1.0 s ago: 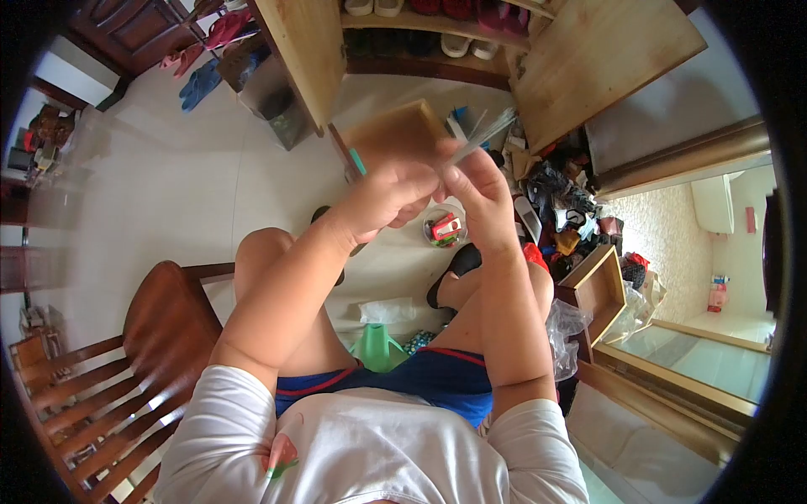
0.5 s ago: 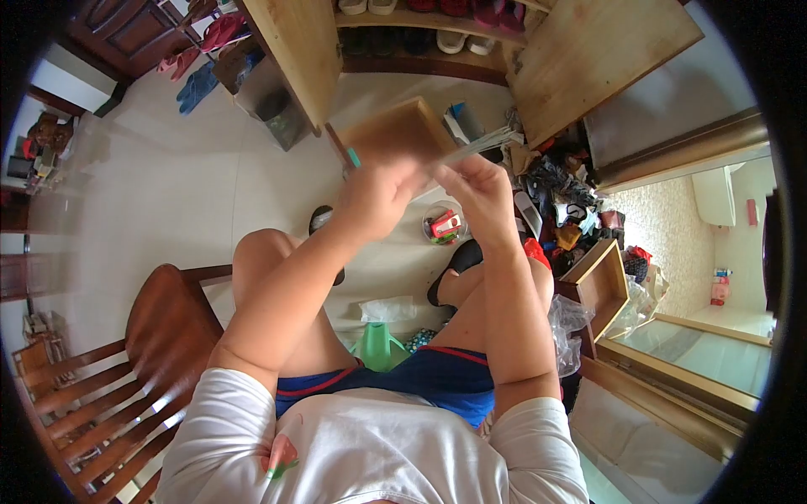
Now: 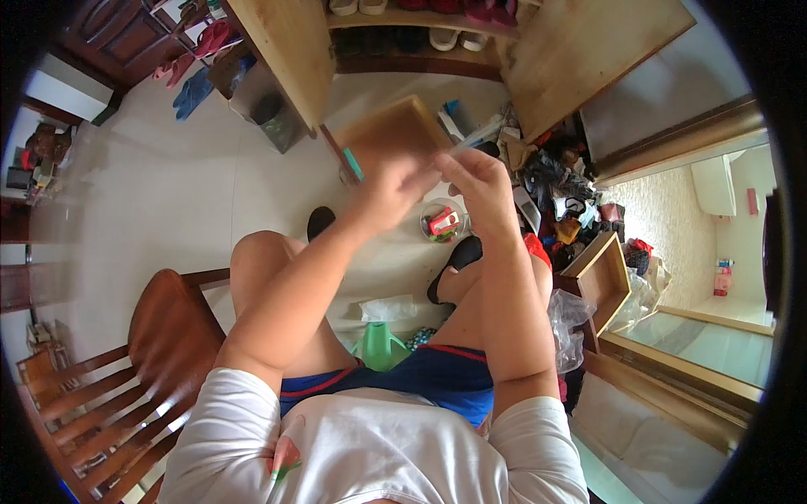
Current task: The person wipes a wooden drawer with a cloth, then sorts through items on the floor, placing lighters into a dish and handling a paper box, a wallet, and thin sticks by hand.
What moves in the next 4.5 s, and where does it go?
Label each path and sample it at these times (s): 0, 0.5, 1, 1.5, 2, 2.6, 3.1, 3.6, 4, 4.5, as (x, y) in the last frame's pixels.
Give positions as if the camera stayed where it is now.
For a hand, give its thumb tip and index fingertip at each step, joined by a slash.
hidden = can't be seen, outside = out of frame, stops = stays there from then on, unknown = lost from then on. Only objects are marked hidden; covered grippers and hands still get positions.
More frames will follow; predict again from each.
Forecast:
bundle of thin grey sticks: (445, 155) (445, 156) (439, 148) (437, 152) (523, 159) (499, 171) (494, 189) (517, 175) (522, 176) (495, 104)
left hand: (430, 168)/(428, 171) (426, 168)/(429, 178) (424, 163)/(419, 163) (423, 168)/(420, 172) (405, 145)/(419, 151) (406, 163)/(413, 156) (420, 151)/(419, 150) (421, 142)/(426, 143) (453, 186)/(456, 188) (425, 169)/(423, 142)
right hand: (440, 157)/(436, 167) (435, 165)/(438, 171) (432, 155)/(435, 160) (432, 157)/(436, 161) (545, 131)/(531, 147) (497, 166)/(500, 172) (486, 182)/(489, 187) (542, 165)/(532, 168) (562, 160)/(554, 156) (488, 104)/(495, 104)

